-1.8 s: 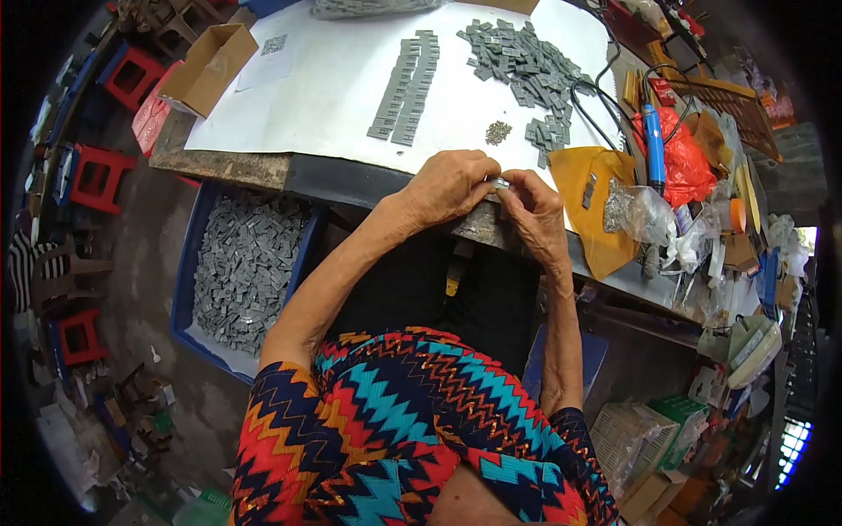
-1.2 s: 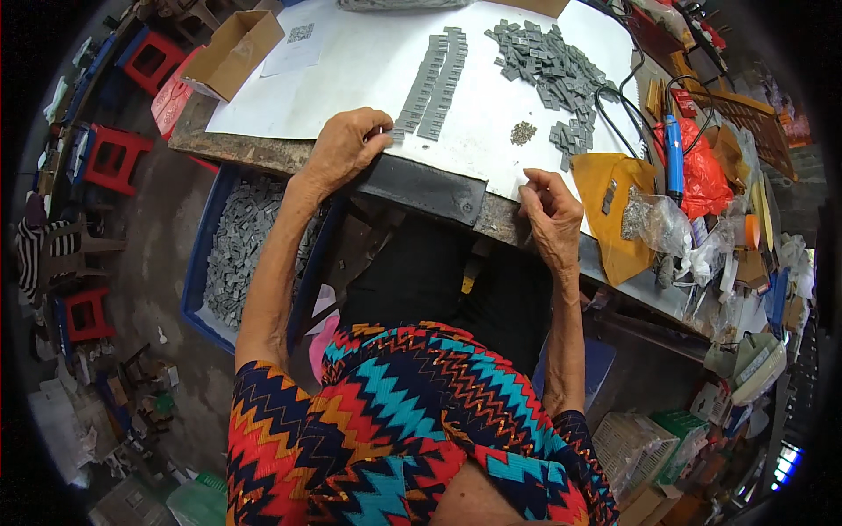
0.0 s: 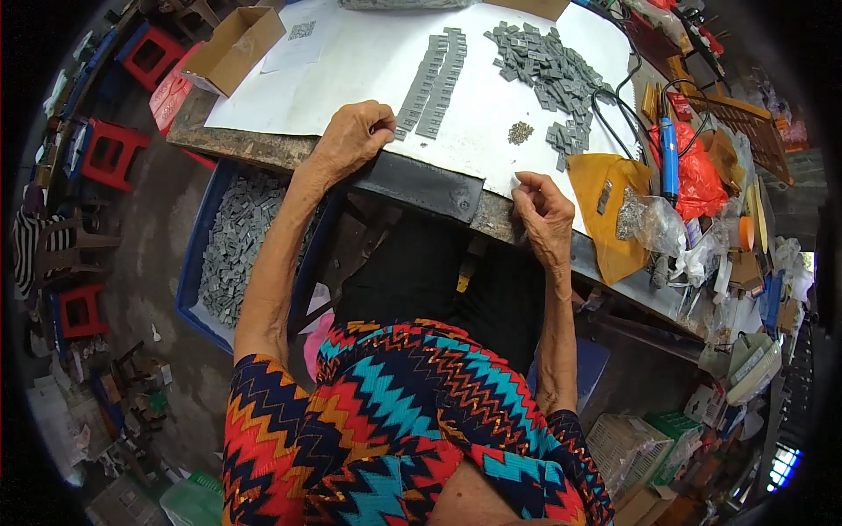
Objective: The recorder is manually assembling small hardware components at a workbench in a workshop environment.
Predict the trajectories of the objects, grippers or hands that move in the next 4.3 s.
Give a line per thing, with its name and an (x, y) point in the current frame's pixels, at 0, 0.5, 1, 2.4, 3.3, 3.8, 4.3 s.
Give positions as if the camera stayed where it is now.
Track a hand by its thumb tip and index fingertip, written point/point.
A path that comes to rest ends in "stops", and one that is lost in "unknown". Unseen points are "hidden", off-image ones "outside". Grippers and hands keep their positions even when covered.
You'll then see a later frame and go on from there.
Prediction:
left hand: (390, 135)/(388, 129) (392, 133)/(391, 122) (396, 129)/(398, 102) (539, 142)/(545, 130) (539, 145)/(545, 137) (535, 156)/(549, 150) (540, 166)/(542, 156)
right hand: (517, 195)/(519, 179) (518, 194)/(519, 180) (519, 193)/(520, 182) (511, 285)/(513, 280) (624, 192)/(624, 187) (611, 178)/(615, 177) (614, 182)/(617, 185)

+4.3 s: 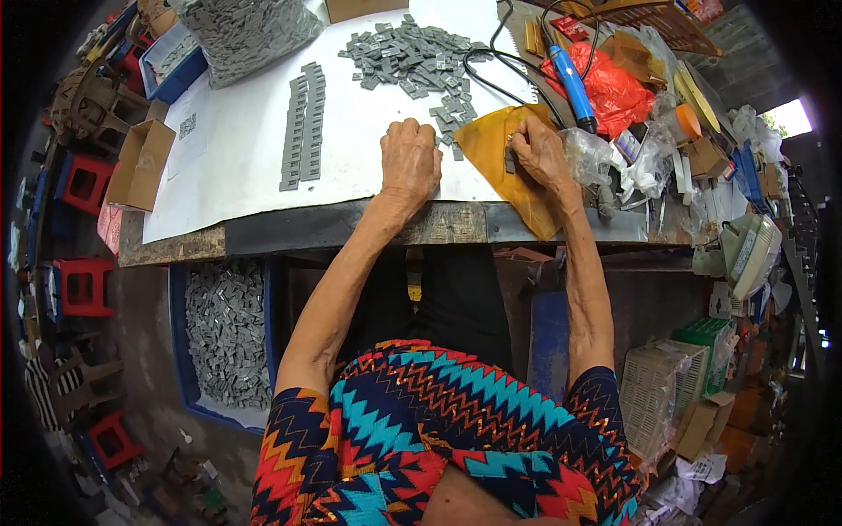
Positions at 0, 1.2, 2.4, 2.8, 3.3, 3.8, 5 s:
small gray plastic piece: hidden hidden (447, 205) (445, 208) (444, 207) (443, 205) (427, 202)
left hand: (433, 154)/(430, 144) (431, 157)/(433, 147) (443, 193)/(446, 188) (440, 196)/(444, 191) (438, 202)/(442, 194) (433, 206)/(440, 196) (423, 209)/(423, 194)
right hand: (518, 134)/(524, 136) (515, 164)/(513, 157) (462, 205)/(462, 200) (458, 205)/(456, 201) (456, 205)/(453, 203) (457, 197)/(449, 198) (443, 196)/(440, 197)

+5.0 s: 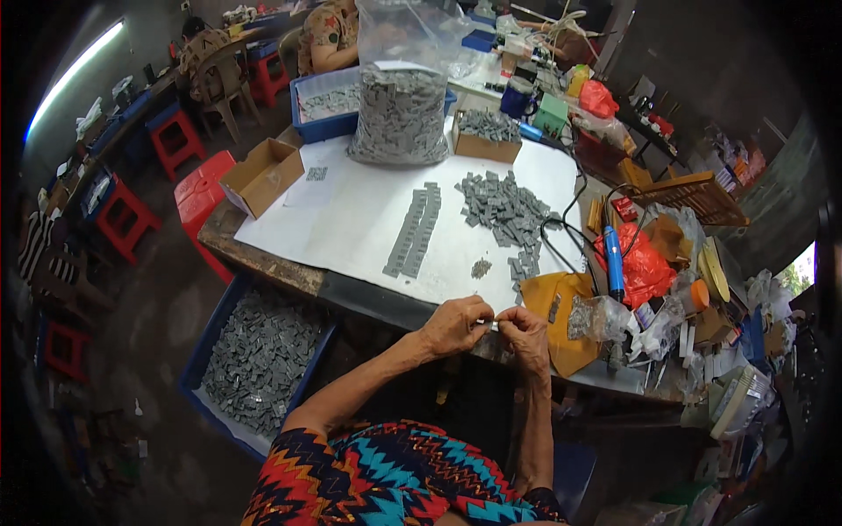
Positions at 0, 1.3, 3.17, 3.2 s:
small gray plastic piece: (492, 325) (459, 261) (452, 193) (452, 193)
left hand: (484, 329)/(488, 319) (453, 264)/(452, 257) (435, 178)/(439, 176) (436, 181)/(441, 178)

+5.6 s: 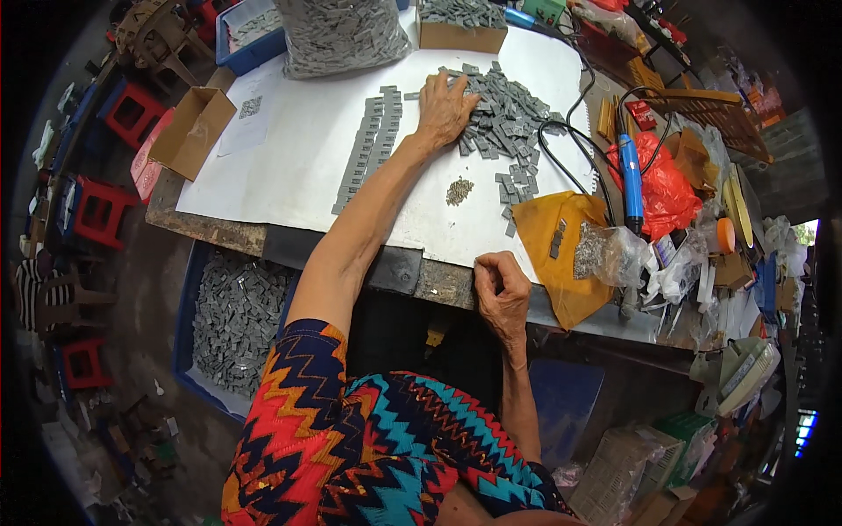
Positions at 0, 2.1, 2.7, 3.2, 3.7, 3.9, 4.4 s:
left hand: (476, 99)/(467, 79) (418, 92)/(429, 81) (463, 109)/(458, 102) (486, 102)/(489, 93) (487, 91)/(488, 85) (498, 86)/(494, 82) (441, 103)/(437, 108)

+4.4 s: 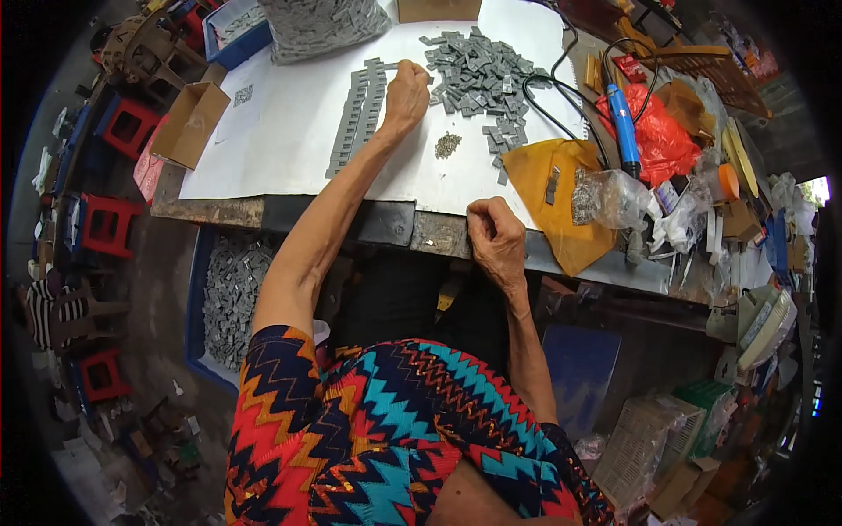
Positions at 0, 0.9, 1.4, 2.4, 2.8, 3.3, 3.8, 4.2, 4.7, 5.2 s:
small gray plastic piece: (425, 41) (425, 41) (430, 86) (442, 211) (448, 220) stops
left hand: (423, 72)/(421, 78) (447, 54)/(443, 61) (450, 40)/(446, 43) (436, 216)/(440, 207) (442, 223)/(444, 214) unknown
right hand: (475, 220)/(476, 218) (470, 226)/(472, 221) (469, 228)/(470, 222) (514, 235)/(514, 230) (569, 177)/(569, 175) (563, 167)/(569, 168) (562, 165)/(570, 163) (564, 165)/(571, 164) (561, 166)/(568, 164) (565, 166)/(564, 160)

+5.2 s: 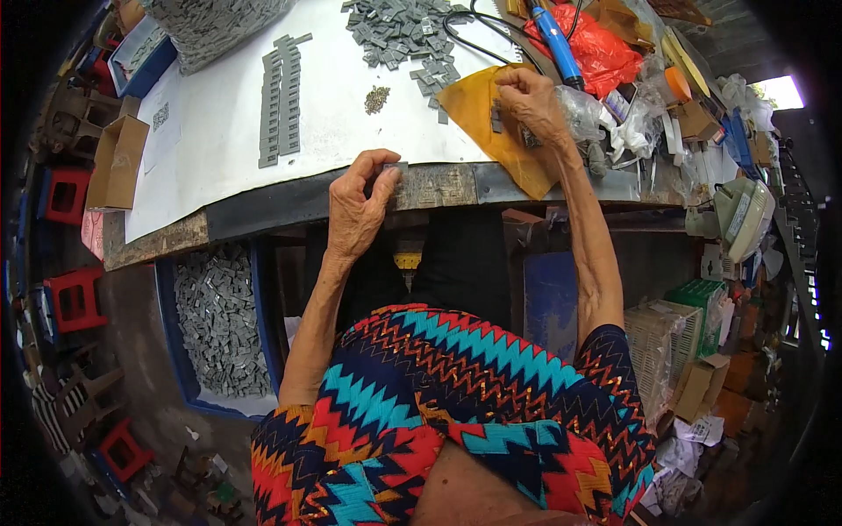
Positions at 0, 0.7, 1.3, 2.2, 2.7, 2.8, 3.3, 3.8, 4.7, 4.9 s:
small gray plastic piece: (399, 167) (395, 167) (397, 160) (413, 148) (415, 154) (423, 157) (429, 157) (413, 155) (407, 175) (412, 175)
small metal clip: hidden (499, 94) (476, 103) (426, 151) (430, 158) (435, 164) (432, 159) (420, 161) hidden hidden
left hand: (395, 172)/(394, 162) (390, 172)/(392, 160) (390, 161)/(394, 154) (405, 149)/(415, 138) (418, 158)/(410, 138) (423, 162)/(418, 140) (428, 169)/(431, 146) (397, 158)/(408, 148) (397, 174)/(407, 171) (400, 173)/(410, 170)
right hand: (506, 88)/(504, 83) (505, 93)/(498, 92) (482, 104)/(475, 96) (435, 148)/(428, 142) (441, 157)/(437, 149) (445, 162)/(439, 152) (441, 159)/(440, 151) (435, 161)/(435, 150) (422, 176)/(422, 166) (425, 176)/(423, 168)

